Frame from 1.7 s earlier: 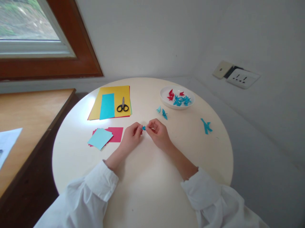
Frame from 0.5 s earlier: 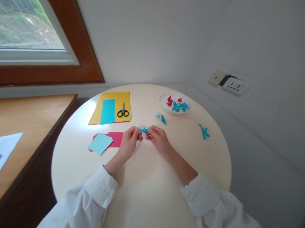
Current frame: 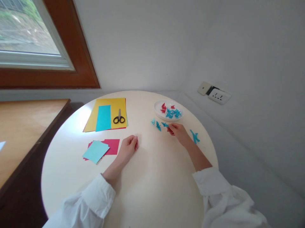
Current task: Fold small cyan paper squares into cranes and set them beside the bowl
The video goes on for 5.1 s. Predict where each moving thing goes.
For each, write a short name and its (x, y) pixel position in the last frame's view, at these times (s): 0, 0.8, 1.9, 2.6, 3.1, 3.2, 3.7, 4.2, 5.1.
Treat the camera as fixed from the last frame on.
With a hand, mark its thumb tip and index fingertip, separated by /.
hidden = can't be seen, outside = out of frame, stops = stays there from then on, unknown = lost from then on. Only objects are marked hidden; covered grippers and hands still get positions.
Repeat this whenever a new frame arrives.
long cyan paper strip: (104, 118) (104, 118) (103, 116) (95, 108) (148, 143) (157, 165) (161, 158) (167, 155) (167, 152)
left hand: (137, 136)/(136, 146) (137, 135)/(135, 144) (111, 130)/(109, 122) (89, 106)/(92, 107) (130, 171)/(138, 166) (134, 180)/(140, 176) (147, 178)/(150, 176) (143, 179)/(149, 171) (143, 179)/(149, 165)
right hand: (166, 124)/(167, 129) (171, 124)/(172, 129) (160, 146)/(166, 152) (160, 146)/(166, 153) (169, 151)/(171, 141) (172, 157)/(174, 147) (153, 177)/(154, 173) (159, 171)/(155, 172) (159, 160)/(160, 165)

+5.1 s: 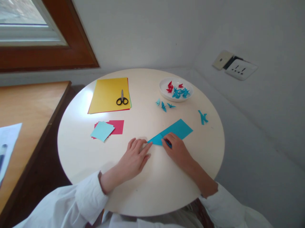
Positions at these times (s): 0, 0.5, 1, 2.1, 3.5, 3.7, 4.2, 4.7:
left hand: (147, 155)/(154, 144) (148, 155)/(153, 142) (148, 155)/(153, 143) (156, 165)/(161, 151) (156, 162)/(159, 150) (156, 162)/(159, 148) (160, 159)/(160, 144) (160, 158)/(161, 146)
right hand: (163, 139)/(164, 144) (164, 138)/(164, 143) (163, 138)/(163, 140) (164, 138)/(163, 140) (163, 137)/(161, 137) (163, 137)/(161, 138) (163, 137)/(161, 138) (162, 140)/(160, 135)

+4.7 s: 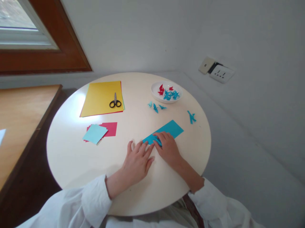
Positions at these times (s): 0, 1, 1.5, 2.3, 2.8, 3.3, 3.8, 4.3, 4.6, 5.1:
long cyan paper strip: (163, 131) (164, 134) (163, 133) (162, 135) (162, 135) (164, 134) (163, 135) (163, 136) (162, 140) (162, 139)
left hand: (153, 157)/(154, 145) (146, 155)/(147, 144) (150, 159)/(151, 145) (154, 159)/(153, 146) (147, 157)/(148, 147) (140, 154)/(142, 144) (151, 164)/(152, 147) (150, 160)/(151, 147) (148, 153)/(149, 144) (148, 153)/(151, 145)
right hand: (155, 140)/(153, 135) (158, 151)/(151, 146) (152, 154)/(149, 148) (161, 155)/(156, 145) (159, 156)/(153, 147) (159, 154)/(154, 146) (156, 153)/(152, 147) (163, 155)/(156, 147) (160, 155)/(155, 148) (157, 154)/(155, 147)

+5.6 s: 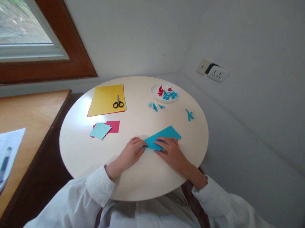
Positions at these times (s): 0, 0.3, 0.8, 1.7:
long cyan paper strip: (163, 136) (153, 137) (147, 137) (154, 151)
left hand: (145, 148)/(148, 148) (142, 136)/(140, 132) (141, 135)/(138, 123) (140, 134)/(139, 134)
right hand: (157, 149)/(154, 144) (157, 139)/(155, 139) (154, 134)/(157, 141) (160, 139)/(152, 134)

